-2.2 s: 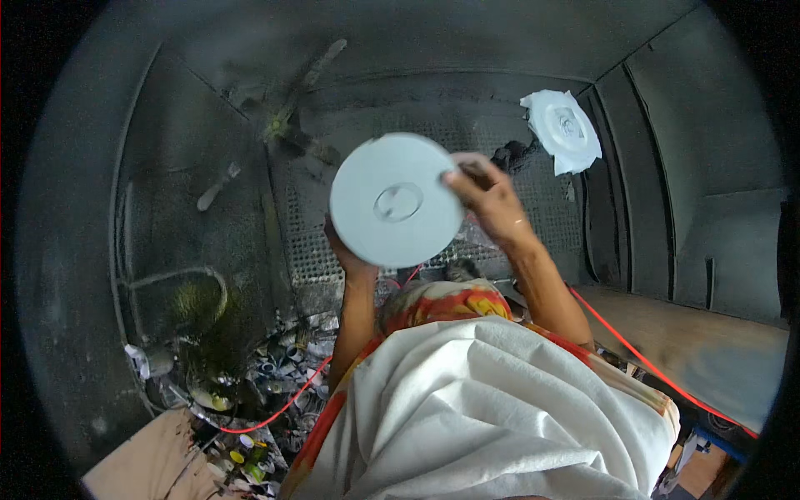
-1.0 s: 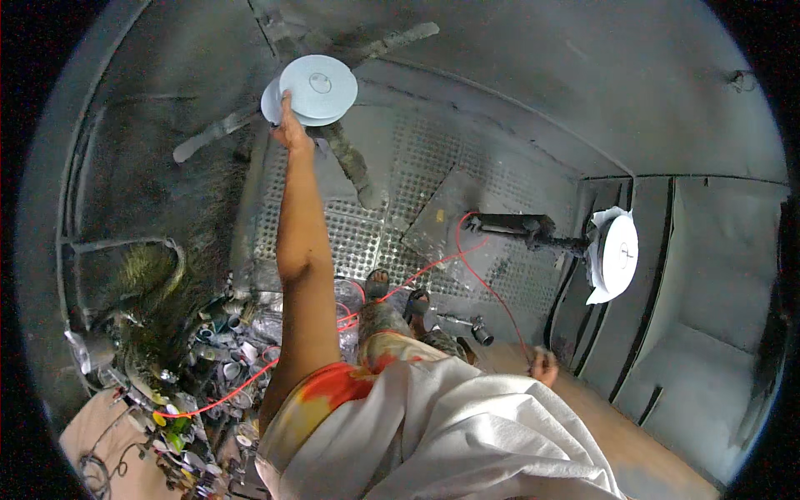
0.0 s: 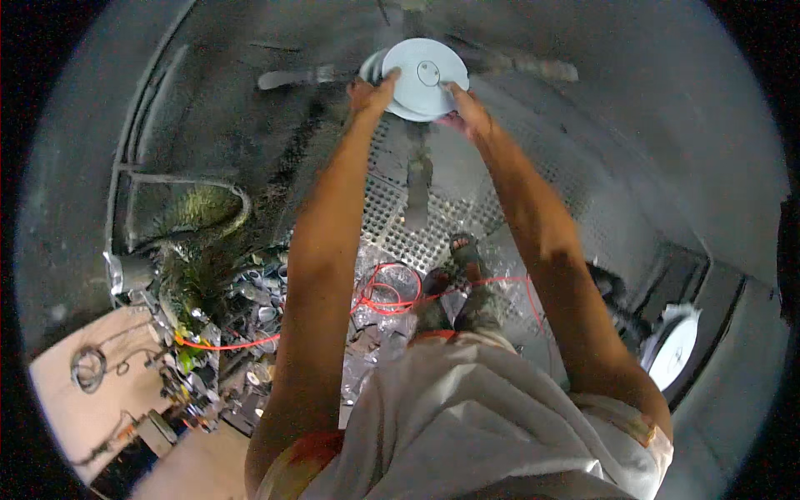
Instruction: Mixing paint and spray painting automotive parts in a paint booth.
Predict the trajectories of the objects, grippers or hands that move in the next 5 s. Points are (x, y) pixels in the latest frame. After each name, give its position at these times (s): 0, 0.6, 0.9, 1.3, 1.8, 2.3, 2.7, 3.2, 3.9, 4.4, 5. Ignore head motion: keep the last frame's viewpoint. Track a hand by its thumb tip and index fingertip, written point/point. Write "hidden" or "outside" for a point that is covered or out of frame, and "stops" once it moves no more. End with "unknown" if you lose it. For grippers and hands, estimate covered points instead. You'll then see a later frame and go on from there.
stack of grey wheel caps: (419, 80) (403, 63) (406, 72) stops
spray gun with metal cup: (135, 285) (135, 285) (135, 285) (135, 285) (135, 285) (135, 285) (135, 285) (135, 285) (135, 285) (135, 285) (145, 251)
left hand: (399, 72)/(357, 80) (384, 75)/(362, 85) (366, 245)/(358, 241) (429, 400)/(430, 399) (447, 441)/(449, 437) (374, 466)/(376, 462) (274, 465)/(281, 465) (183, 446)/(184, 442) (202, 420)/(198, 419) (261, 415)/(264, 411) (173, 248)/(161, 241)
right hand: (439, 81)/(444, 85) (416, 63)/(438, 51) (451, 59)/(467, 50) (472, 90)/(472, 71) (343, 412)/(343, 407) (345, 395)/(352, 389) (263, 419)/(274, 417) (293, 406)/(295, 401) (319, 452)/(323, 448) (414, 448)/(406, 449) (331, 381)/(333, 376)

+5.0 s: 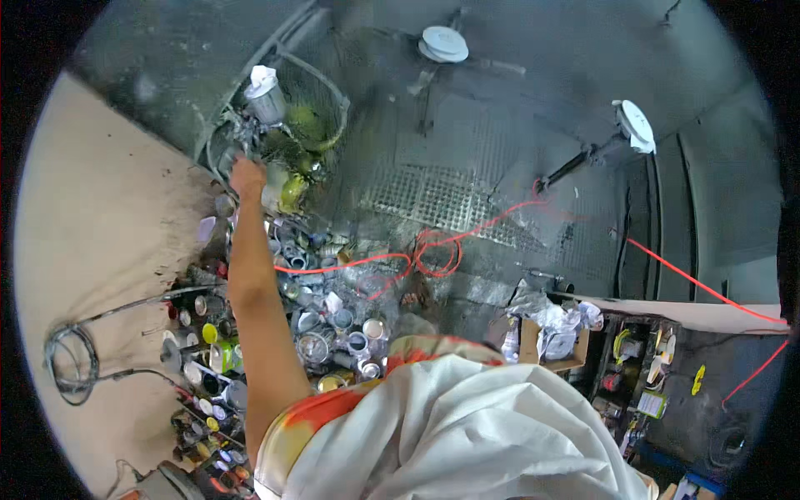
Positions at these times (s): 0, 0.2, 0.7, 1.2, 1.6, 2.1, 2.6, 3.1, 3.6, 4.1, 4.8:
spray gun with metal cup: (256, 119) (272, 115) (366, 180) (410, 332) (410, 377) (382, 377) (368, 366) (380, 368) (394, 371) stops
white paper paint strainer: (260, 81) (275, 72) (394, 116) (395, 320) (379, 331) (363, 331) (351, 323) (354, 340) stops
flat paint stirring stick: hidden hidden hidden hidden hidden hidden hidden hidden (344, 330) (346, 333) (341, 314)
red air hose: (428, 254) (435, 253) (443, 264) (459, 276) (461, 259) (476, 275) (481, 280) (471, 278) (480, 269) (474, 277) (470, 276)
left hand: (265, 150)/(246, 149) (276, 145)/(260, 147) (361, 221)/(346, 220) (420, 348)/(411, 352) (434, 384)/(433, 385) (404, 380)/(404, 380) (380, 366)/(374, 370) (391, 368)/(390, 368) (408, 371)/(413, 367) stops
right hand: (418, 327)/(414, 330) (510, 309)/(505, 311) (423, 146)/(411, 136) (418, 268)/(408, 265) (399, 299)/(392, 296) (373, 314)/(369, 311) (358, 312)/(354, 310) (363, 331)/(359, 331) (341, 334)/(337, 333) (340, 332)/(337, 327) (341, 315)/(337, 311)

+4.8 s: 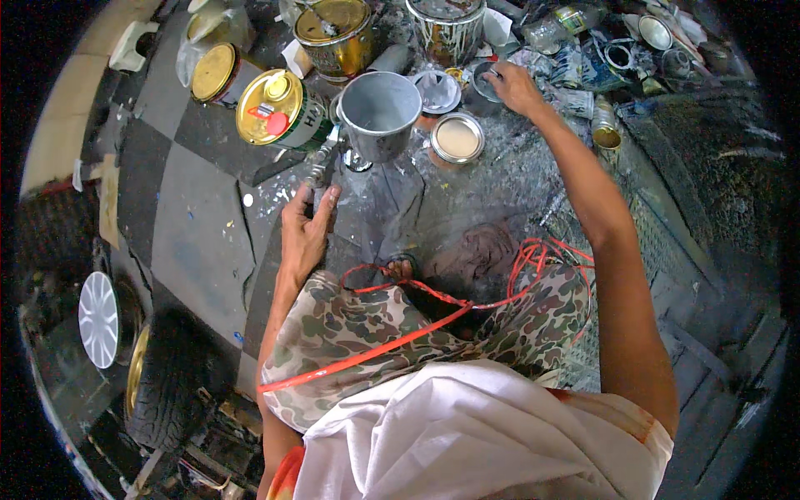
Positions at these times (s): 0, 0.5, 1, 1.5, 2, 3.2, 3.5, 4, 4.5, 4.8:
spray gun with metal cup: (351, 137) (347, 143) (353, 146) (354, 150) (362, 149) (383, 149) (387, 153) (383, 164) (408, 139) (421, 137)
small cup of grey paint: (490, 82) (490, 82) (490, 82) (490, 82) (490, 82) (480, 77) (481, 77) (490, 89) (508, 91) (499, 94)
red air hose: (462, 310) (456, 309) (458, 310) (454, 312) (457, 310) (465, 320) (467, 323) (466, 322) (472, 324) (473, 327)
left hand: (336, 190)/(333, 195) (333, 196)/(331, 202) (336, 199)/(334, 201) (337, 200)/(335, 205) (340, 200)/(339, 205) (352, 189)/(345, 197) (360, 192)/(350, 205) (358, 201)/(352, 212) (378, 178)/(367, 188) (389, 173)/(374, 183)
right hand: (488, 75)/(496, 72) (499, 80)/(509, 79) (492, 77)/(500, 75) (496, 75)/(505, 70) (495, 75)/(503, 72) (475, 96)/(493, 60) (471, 98)/(488, 55) (478, 107)/(498, 69) (525, 116)/(499, 58) (529, 110)/(482, 59)

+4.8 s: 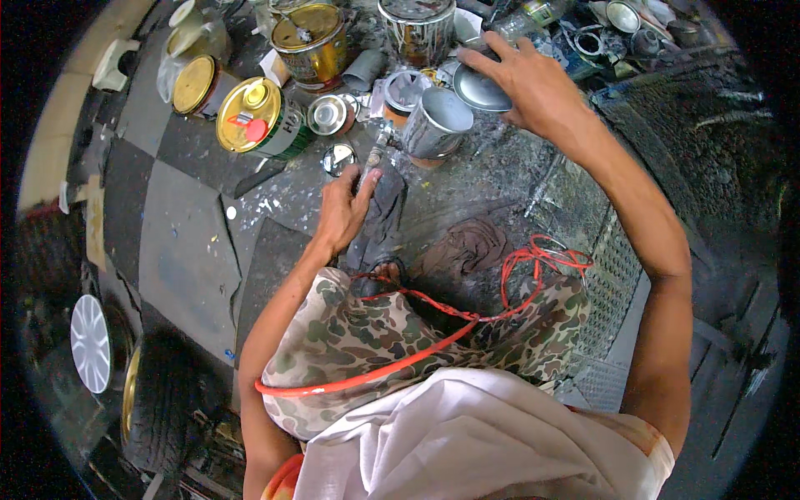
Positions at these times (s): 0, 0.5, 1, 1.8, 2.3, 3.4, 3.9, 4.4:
spray gun with metal cup: (406, 135) (411, 136) (403, 134) (275, 197) (258, 211) (254, 239) (261, 247) (256, 227)
small cup of grey paint: (484, 86) (480, 77) (493, 73) (478, 80) stops
green thinner can with gold lid: (261, 119) (261, 119) (261, 119) (261, 119) (254, 117) (232, 164) (234, 167) (232, 156)
red air hose: (471, 322) (473, 324) (468, 324) (399, 305) (405, 318) stops
left hand: (375, 174)/(361, 184) (380, 173)/(365, 187) (369, 176)/(361, 182) (278, 248)/(278, 248) (265, 248)/(271, 253) (264, 266)/(269, 275) (270, 275)/(276, 281) (267, 260)/(273, 265)
right hand: (513, 102)/(465, 53) (518, 76)/(456, 51) (499, 105)/(483, 42) (442, 76)/(466, 49) (242, 122)/(250, 98) (235, 168)/(232, 163) (242, 177)/(230, 173) (244, 160)/(231, 155)

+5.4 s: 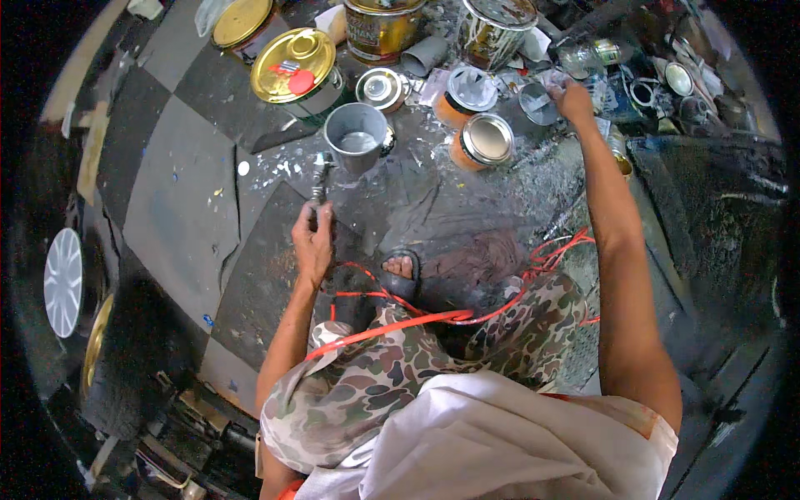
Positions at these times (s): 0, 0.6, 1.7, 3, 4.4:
spray gun with metal cup: (338, 155) (425, 167) (444, 192) (427, 190) (427, 175)
flat paint stirring stick: (548, 92) (581, 127) (512, 199) (511, 211) (530, 203)
red air hose: (438, 316) (443, 332) (451, 334) (450, 331) (449, 324)
left hand: (324, 208)/(328, 212) (392, 209)/(388, 210) (398, 222)/(395, 216) (383, 218)/(379, 207) (386, 210)/(382, 208)
right hand: (542, 84)/(558, 80) (619, 135)/(611, 135) (526, 218)/(521, 202) (531, 215)/(523, 203) (585, 202)/(567, 198)

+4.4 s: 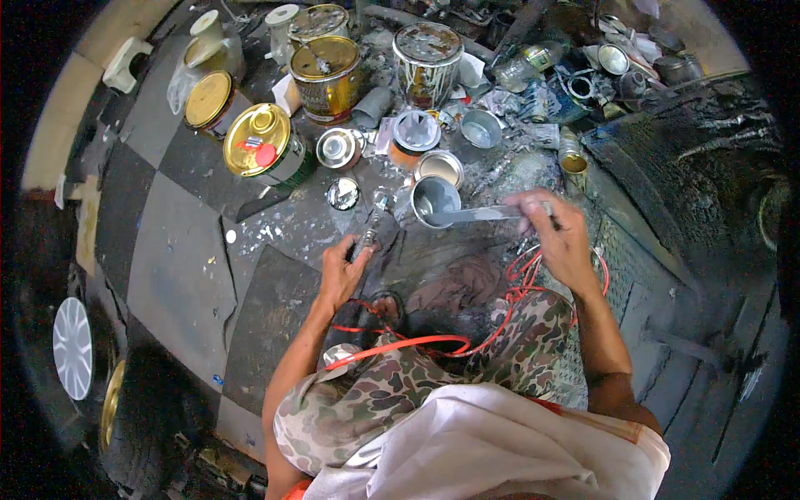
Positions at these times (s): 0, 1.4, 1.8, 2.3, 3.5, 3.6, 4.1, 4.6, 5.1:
spray gun with metal cup: (401, 210) hidden hidden hidden outside outside (672, 496) outside hidden
red air hose: (444, 339) hidden hidden hidden hidden hidden outside outside hidden

